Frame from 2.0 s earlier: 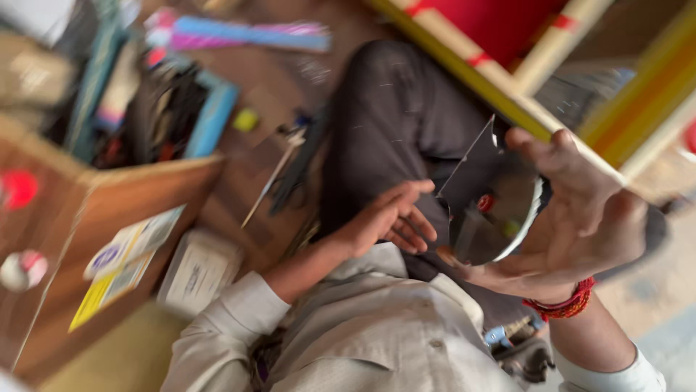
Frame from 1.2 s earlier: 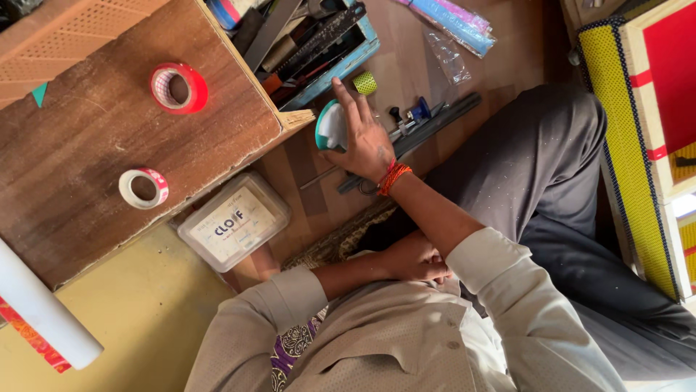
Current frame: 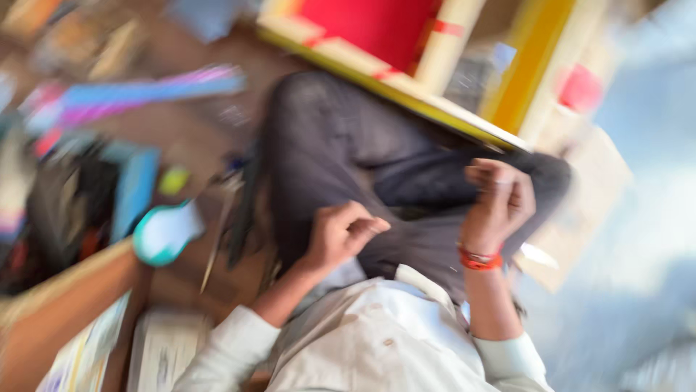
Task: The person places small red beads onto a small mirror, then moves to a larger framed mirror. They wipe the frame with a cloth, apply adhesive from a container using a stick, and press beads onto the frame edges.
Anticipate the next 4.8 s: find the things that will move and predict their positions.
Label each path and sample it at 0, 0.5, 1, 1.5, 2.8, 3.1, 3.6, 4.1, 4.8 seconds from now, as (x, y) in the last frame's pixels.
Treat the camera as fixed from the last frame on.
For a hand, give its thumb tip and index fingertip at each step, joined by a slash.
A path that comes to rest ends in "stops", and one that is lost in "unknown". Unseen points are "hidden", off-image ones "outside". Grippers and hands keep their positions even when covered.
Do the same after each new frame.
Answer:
white jar with red lid: (579, 91) (579, 91) (569, 92) (680, 79) (185, 137) (171, 141) stops
stained brown wooden board: (576, 207) (576, 207) (576, 207) (576, 207) (576, 207) (576, 207) (585, 215) (637, 228) (460, 189)
thin pointed mirror sliver: (538, 256) (538, 256) (538, 256) (538, 256) (538, 256) (538, 256) (538, 256) (593, 272) (501, 224)
left hand: (380, 219)/(372, 219) (474, 99)/(484, 65) (458, 97)/(468, 68) (481, 105)/(485, 53) (210, 148)/(178, 102) (320, 87)/(300, 63) (556, 158)/(553, 134) (554, 162)/(547, 142) (408, 163)/(377, 119)
right hand: (500, 166)/(489, 161) (654, 236)/(657, 228) (604, 131)/(660, 66) (653, 94)/outside (606, 173)/(619, 163) (620, 280)/(611, 293) (627, 269)/(610, 269) (667, 283)/(668, 281) (580, 227)/(587, 199)

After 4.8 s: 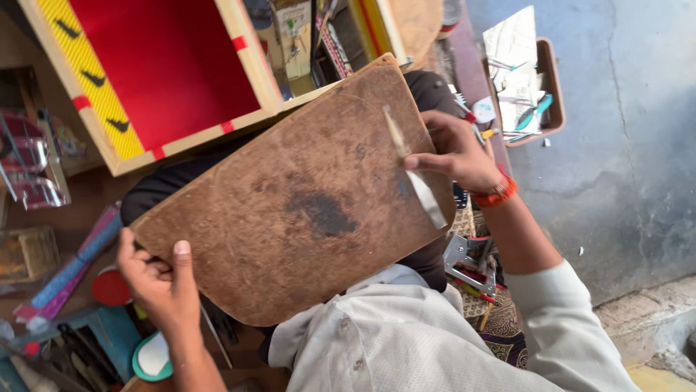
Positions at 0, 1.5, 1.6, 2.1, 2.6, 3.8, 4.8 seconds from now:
stained brown wooden board: (299, 196) (231, 220) (226, 225) (251, 247) (281, 227) (321, 187) (321, 187)
broad teal-backed mirror piece: (511, 46) (511, 46) (511, 46) (511, 46) (511, 46) (511, 46) (530, 57)
left hand: (178, 241)/(124, 226) (94, 196)/(80, 186) (65, 214)/(45, 207) outside outside (314, 118)/(299, 111) (297, 117)/(287, 109)
right hand: (414, 164)/(409, 127) outside outside (236, 142)/(246, 134) (233, 163)/(243, 148) (563, 59)/(567, 39) unknown

